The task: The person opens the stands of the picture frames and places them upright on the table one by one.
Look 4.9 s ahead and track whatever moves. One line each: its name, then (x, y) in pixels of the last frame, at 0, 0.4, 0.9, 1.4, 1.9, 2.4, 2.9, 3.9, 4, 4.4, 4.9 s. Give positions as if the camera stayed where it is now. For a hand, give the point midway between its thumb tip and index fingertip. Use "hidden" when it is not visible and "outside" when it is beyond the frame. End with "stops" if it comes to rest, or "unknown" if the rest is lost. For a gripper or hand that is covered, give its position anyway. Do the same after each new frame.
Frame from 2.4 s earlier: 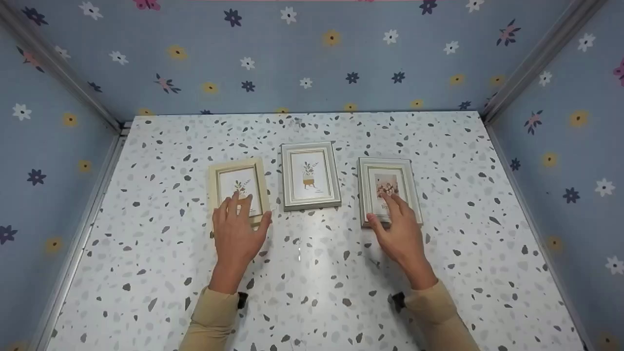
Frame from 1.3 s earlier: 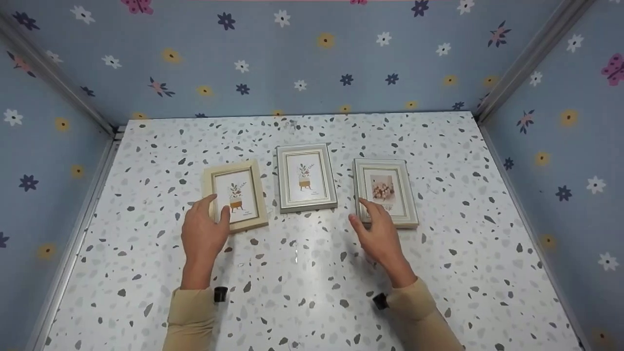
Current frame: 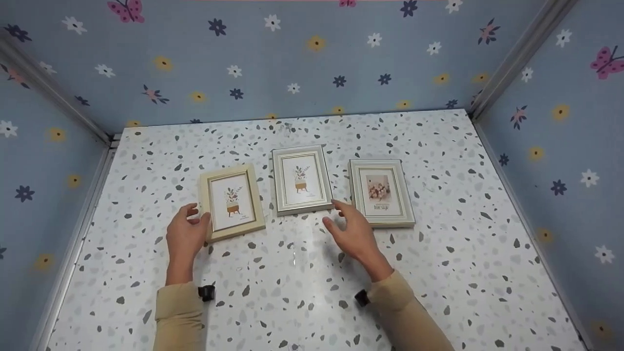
right hand: (320, 204) (306, 207) (298, 207) (283, 210) (273, 208) (263, 205) (258, 202) (253, 201) unknown

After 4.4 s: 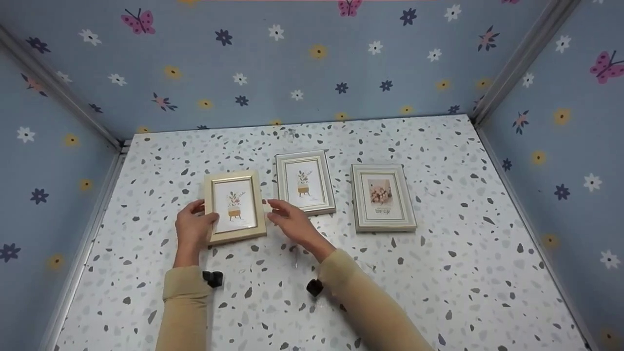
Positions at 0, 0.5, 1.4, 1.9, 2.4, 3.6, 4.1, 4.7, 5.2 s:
cream gold picture frame with plant print: (234, 206) (235, 207) (238, 206) (246, 206) (255, 205) (285, 214) (297, 218) (306, 218) (305, 217)
left hand: (203, 202) (201, 200) (205, 198) (212, 198) (221, 198) (250, 206) (262, 210) (274, 209) (273, 208)
right hand: (261, 203) (265, 203) (267, 202) (269, 197) (278, 196) (307, 202) (319, 204) (328, 206) (327, 206)

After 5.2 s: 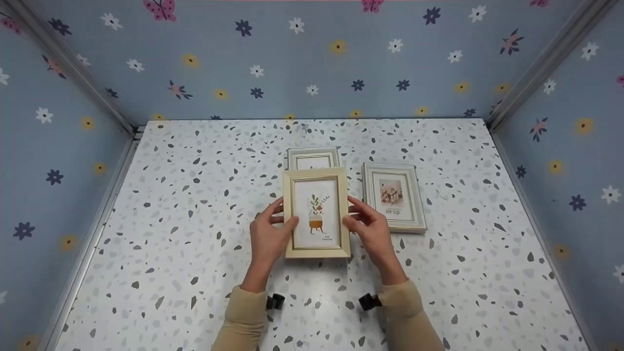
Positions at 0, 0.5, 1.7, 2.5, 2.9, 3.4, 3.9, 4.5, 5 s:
cream gold picture frame with plant print: (316, 213) (311, 214) (305, 212) (302, 217) (302, 217) (304, 219) (304, 222) (303, 225) (302, 227)
right hand: (338, 203) (333, 207) (330, 209) (307, 220) (302, 224) (302, 225) (303, 226) (308, 227) (313, 226)

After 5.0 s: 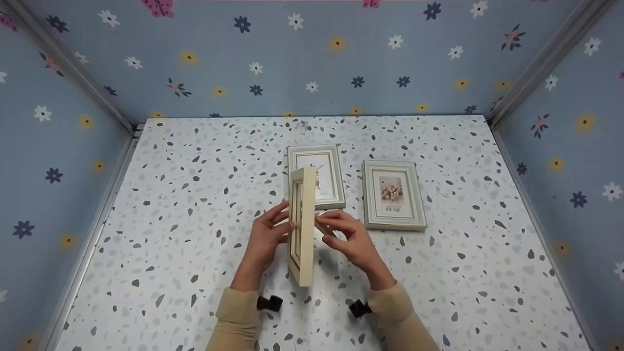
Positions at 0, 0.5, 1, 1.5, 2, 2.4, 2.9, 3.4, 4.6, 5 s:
cream gold picture frame with plant print: (301, 225) (304, 223) (305, 223) (308, 220) (309, 217) (310, 216) (310, 215) (310, 214) (296, 207) (283, 204)
left hand: (287, 207) (287, 207) (284, 207) (281, 205) (278, 205) (277, 206) (275, 205) (275, 206) (259, 200) (247, 198)
right hand: (313, 224) (314, 223) (313, 224) (315, 219) (331, 208) (340, 202) (337, 205) (336, 204) (321, 197) (309, 193)

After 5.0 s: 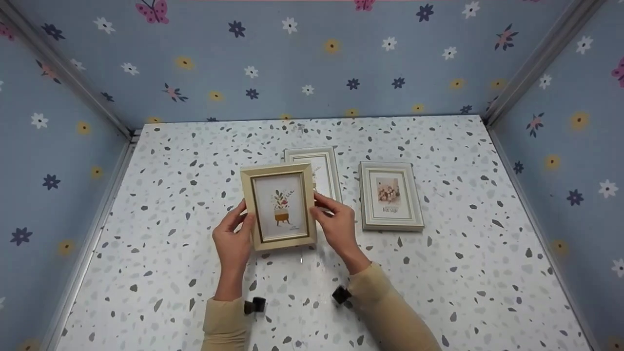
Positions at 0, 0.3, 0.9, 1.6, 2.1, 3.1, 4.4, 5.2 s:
cream gold picture frame with plant print: (280, 207) (272, 204) (256, 200) (245, 197) (238, 193) stops
left hand: (243, 202) (236, 201) (221, 196) (211, 193) (204, 191) (202, 195) (238, 203) (290, 199)
right hand: (305, 196) (297, 193) (283, 190) (271, 188) (263, 188) (272, 193) (324, 193) (335, 186)

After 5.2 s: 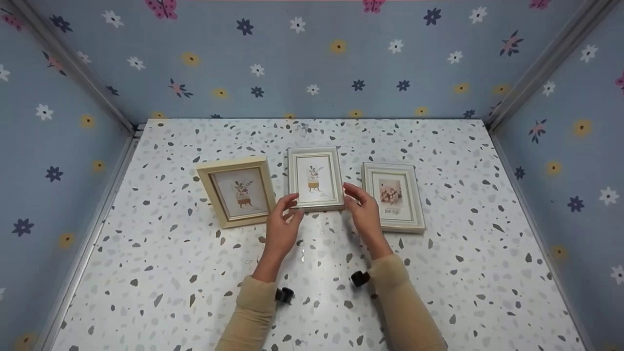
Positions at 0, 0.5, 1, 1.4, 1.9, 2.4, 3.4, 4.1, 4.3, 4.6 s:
silver white picture frame with plant print: (315, 178) (315, 178) (315, 178) (314, 178) (316, 177) (319, 173) (328, 178) (331, 186) stops
left hand: (294, 197) (296, 186) (295, 180) (289, 177) (288, 178) (290, 176) (294, 178) (297, 184) stops
right hand: (338, 186) (337, 183) (335, 178) (335, 176) (338, 175) (341, 174) (350, 178) (354, 185) stops

